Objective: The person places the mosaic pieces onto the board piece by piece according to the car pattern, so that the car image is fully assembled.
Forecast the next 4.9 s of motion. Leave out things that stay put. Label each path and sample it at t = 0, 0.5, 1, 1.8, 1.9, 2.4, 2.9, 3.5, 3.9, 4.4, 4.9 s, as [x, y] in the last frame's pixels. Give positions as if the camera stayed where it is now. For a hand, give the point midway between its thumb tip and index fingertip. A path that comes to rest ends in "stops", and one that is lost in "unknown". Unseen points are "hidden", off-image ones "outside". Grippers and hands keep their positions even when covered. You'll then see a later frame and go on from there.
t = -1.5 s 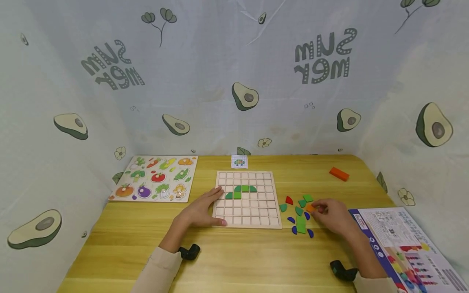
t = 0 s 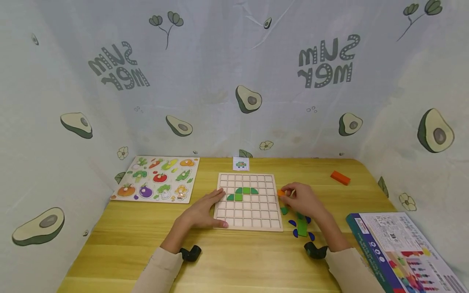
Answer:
orange square mosaic tile: [281, 193] [262, 192] [250, 197] stops
red quarter-circle mosaic tile: [290, 203] [290, 203] [290, 203] [290, 203] [290, 203] hidden hidden [290, 201] [290, 201] [289, 200] [282, 197]
right hand: [290, 196] [271, 196] [259, 198] [255, 199] [255, 199] [261, 198] [280, 197] [298, 202] [299, 206] [298, 204] [291, 199]

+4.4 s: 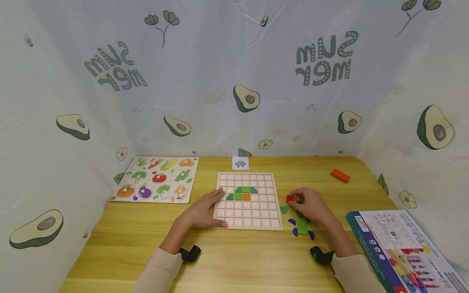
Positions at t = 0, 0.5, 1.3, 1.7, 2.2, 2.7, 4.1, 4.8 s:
red quarter-circle mosaic tile: [289, 199] [281, 196] [262, 195] [257, 196] stops
right hand: [298, 202] [290, 198] [270, 198] [264, 199] [262, 198] [263, 198] [306, 198] [318, 200]

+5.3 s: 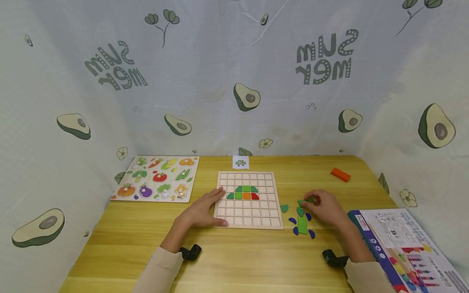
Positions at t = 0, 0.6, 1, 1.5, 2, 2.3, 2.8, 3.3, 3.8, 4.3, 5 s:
dark green quarter-circle mosaic tile: [301, 203] [298, 201] [300, 200] [299, 199] [287, 193] [276, 193] [265, 194] stops
right hand: [313, 204] [308, 202] [309, 203] [309, 202] [296, 197] [284, 196] [273, 197] [271, 198] [274, 197] [290, 196] [292, 211]

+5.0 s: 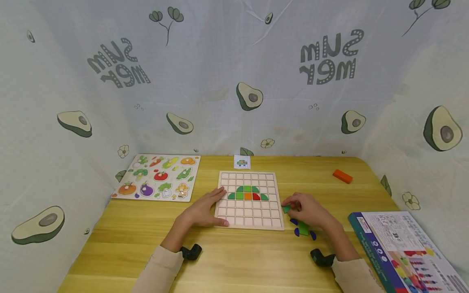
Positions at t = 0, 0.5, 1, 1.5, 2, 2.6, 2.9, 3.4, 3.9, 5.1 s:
dark green quarter-circle mosaic tile: [286, 209] [287, 207] [285, 203] [275, 199] [255, 200] [238, 202] [232, 202] stops
right hand: [294, 212] [297, 209] [295, 206] [285, 203] [264, 204] [246, 206] [241, 206] [240, 205] [243, 204] [304, 197]

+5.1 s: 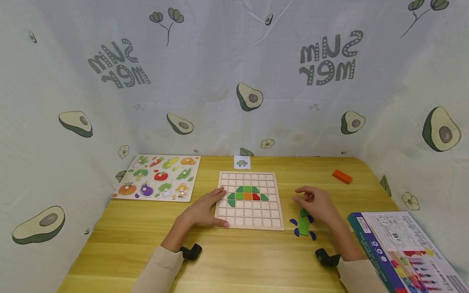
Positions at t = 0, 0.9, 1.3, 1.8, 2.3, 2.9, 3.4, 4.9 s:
light green square mosaic tile: hidden [310, 199] [308, 196] [293, 191] [275, 192] [258, 196] [244, 203] [239, 204]
right hand: [304, 197] [321, 202] [318, 198] [302, 194] [284, 196] [266, 199] [252, 206] [265, 203]

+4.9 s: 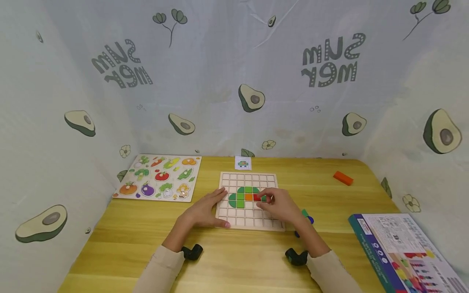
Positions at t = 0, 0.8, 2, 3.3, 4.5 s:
light green square mosaic tile: [304, 224] [304, 224] [296, 212] [277, 203] [249, 204]
right hand: [266, 204] [300, 212] [307, 214] [288, 206] [260, 207]

